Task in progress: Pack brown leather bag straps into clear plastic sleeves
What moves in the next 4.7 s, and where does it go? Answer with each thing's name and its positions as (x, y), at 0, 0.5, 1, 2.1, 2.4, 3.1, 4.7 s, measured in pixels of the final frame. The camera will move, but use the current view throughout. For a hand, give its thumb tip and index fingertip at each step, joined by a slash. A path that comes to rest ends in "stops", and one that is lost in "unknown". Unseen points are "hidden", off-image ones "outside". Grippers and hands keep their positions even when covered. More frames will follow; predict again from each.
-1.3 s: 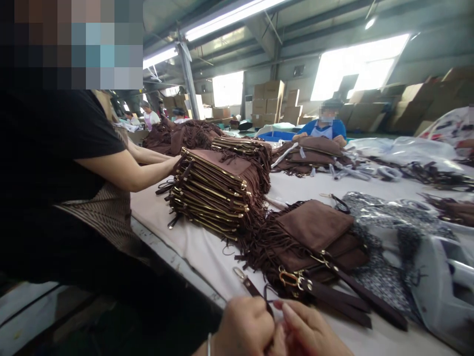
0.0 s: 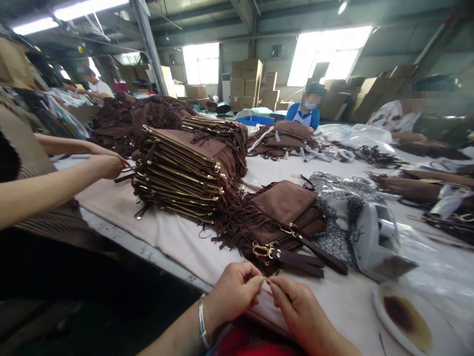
brown leather strap with gold clasp: (265, 289) (260, 297) (278, 281) (263, 271) (260, 272) (280, 319) hidden
left hand: (264, 279)/(262, 288) (255, 282)/(256, 292) (263, 278)/(257, 279) (257, 275)/(260, 277) (255, 271)/(257, 274) (248, 251)/(238, 245) (309, 244)/(309, 242)
right hand: (270, 288)/(267, 296) (270, 297)/(263, 293) (280, 284)/(277, 276) (269, 277)/(265, 272) (271, 282)/(263, 273) (307, 249)/(306, 235) (357, 294)/(348, 295)

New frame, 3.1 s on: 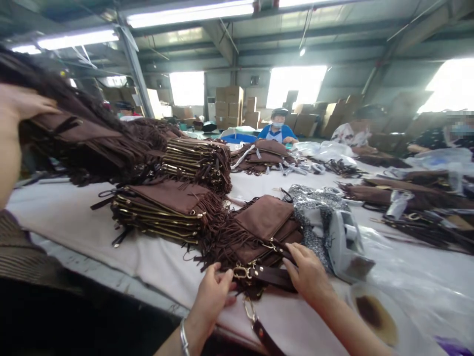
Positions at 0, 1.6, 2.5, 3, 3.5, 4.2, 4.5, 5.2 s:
translucent plastic sleeve: hidden hidden (400, 278) (407, 294) (297, 273) (296, 276) (297, 284) (304, 284)
left hand: (232, 268)/(223, 263) (288, 255)/(289, 253) unknown
right hand: (287, 259)/(286, 246) (330, 298)/(324, 300) (412, 279)/(406, 280) (429, 298)/(426, 311) (298, 254)/(300, 259) (298, 256)/(301, 269) (306, 278)/(315, 295) (312, 281)/(319, 299)

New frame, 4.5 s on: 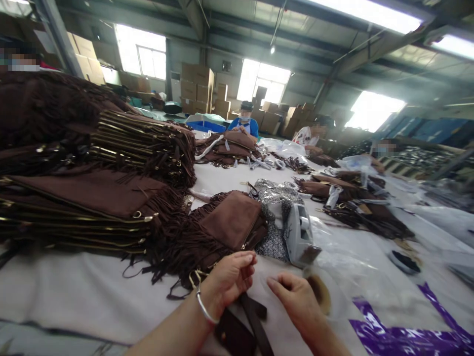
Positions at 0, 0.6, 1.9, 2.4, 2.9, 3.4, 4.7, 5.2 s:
translucent plastic sleeve: (261, 287) (267, 286) (261, 291) (262, 286) (259, 278) (250, 264) (251, 266) (225, 271)
left hand: (253, 258)/(253, 259) (247, 245)/(247, 249) (259, 258)/(253, 265) (259, 256)/(254, 264) (258, 257)/(254, 263) (255, 266)/(257, 267) (247, 246)/(250, 254) (230, 268)/(228, 281)
right hand: (269, 280)/(276, 295) (275, 282)/(279, 298) (267, 283)/(271, 298) (267, 281)/(269, 295) (262, 266)/(262, 279) (246, 254)/(248, 265) (262, 256)/(256, 253) (253, 265)/(245, 266)

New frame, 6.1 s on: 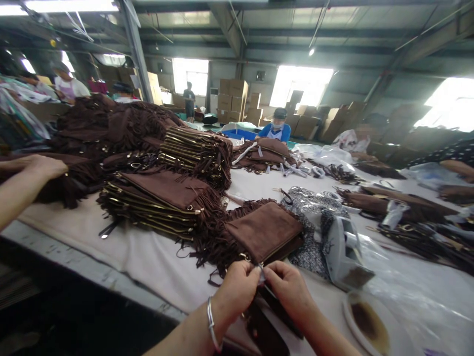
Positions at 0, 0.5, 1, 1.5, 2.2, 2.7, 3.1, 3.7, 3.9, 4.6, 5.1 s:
translucent plastic sleeve: (260, 276) (257, 273) hidden hidden (255, 273) (257, 274) (255, 276) (260, 277) (258, 268) (261, 265) (260, 270)
small piece of clear tape: hidden hidden hidden hidden hidden hidden hidden hidden hidden (372, 265) (369, 289)
left hand: (265, 268)/(263, 280) (256, 268)/(258, 285) (252, 273)/(257, 283) (249, 276)/(251, 286) (255, 271)/(256, 284) (255, 267)/(257, 283) (258, 277)/(260, 294) (258, 280)/(261, 294) (257, 270)/(259, 283) (257, 266)/(260, 280) (257, 273)/(258, 283)
right hand: (265, 268)/(265, 278) (265, 270)/(261, 278) (256, 272)/(257, 277) (254, 277)/(255, 279) (265, 274)/(258, 282) (271, 273)/(264, 277) (262, 272)/(261, 282) (328, 258)/(323, 250) (385, 255)/(379, 258) (374, 267)/(370, 269) (370, 290)/(366, 296)

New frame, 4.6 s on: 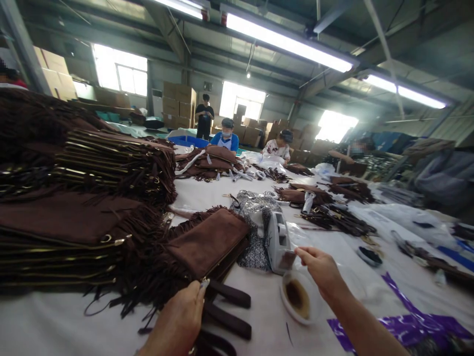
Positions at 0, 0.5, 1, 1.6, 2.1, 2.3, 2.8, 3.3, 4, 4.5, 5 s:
brown fringed bag with wrist strap: (207, 242) (207, 245) (205, 248) (205, 246) (205, 248) (207, 249) (207, 249) (205, 253) (204, 249) (213, 245) (212, 241)
translucent plastic sleeve: (204, 285) (203, 291) (202, 297) (204, 296) (202, 298) (202, 298) (205, 301) (204, 308) (209, 330) (234, 302) hidden
small piece of clear tape: (293, 249) (294, 270) (203, 293) (204, 293) (204, 294) (203, 295) (206, 296) hidden hidden hidden hidden
left hand: (199, 289)/(204, 303) (199, 297)/(202, 308) (198, 305)/(201, 312) (196, 308)/(200, 313) (201, 297)/(203, 316) (202, 296)/(204, 313) (201, 304)/(202, 321) (210, 307)/(211, 331) (209, 305)/(212, 334) (220, 289)/(216, 298) (218, 288)/(222, 298)
right hand: (294, 251)/(293, 253) (294, 271)/(293, 277) (203, 293)/(214, 308) (210, 299)/(214, 303) (210, 303)/(208, 307) (207, 304)/(207, 304) (211, 310)/(210, 314) (205, 301)/(212, 324) (210, 288)/(210, 298) (225, 279)/(225, 290) (228, 229)/(227, 217)

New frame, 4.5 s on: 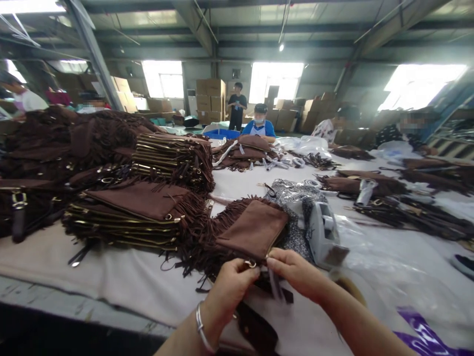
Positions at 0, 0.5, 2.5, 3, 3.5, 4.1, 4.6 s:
brown fringed bag with wrist strap: (252, 229) (251, 226) (253, 206) hidden hidden (257, 209) (255, 210)
translucent plastic sleeve: hidden hidden hidden hidden (302, 209) (307, 238) (291, 285)
left hand: (260, 269)/(257, 277) (259, 268)/(263, 277) (278, 265)/(277, 272) unknown
right hand: (266, 261)/(266, 271) (266, 216)/(264, 204) (294, 207)/(293, 206) unknown

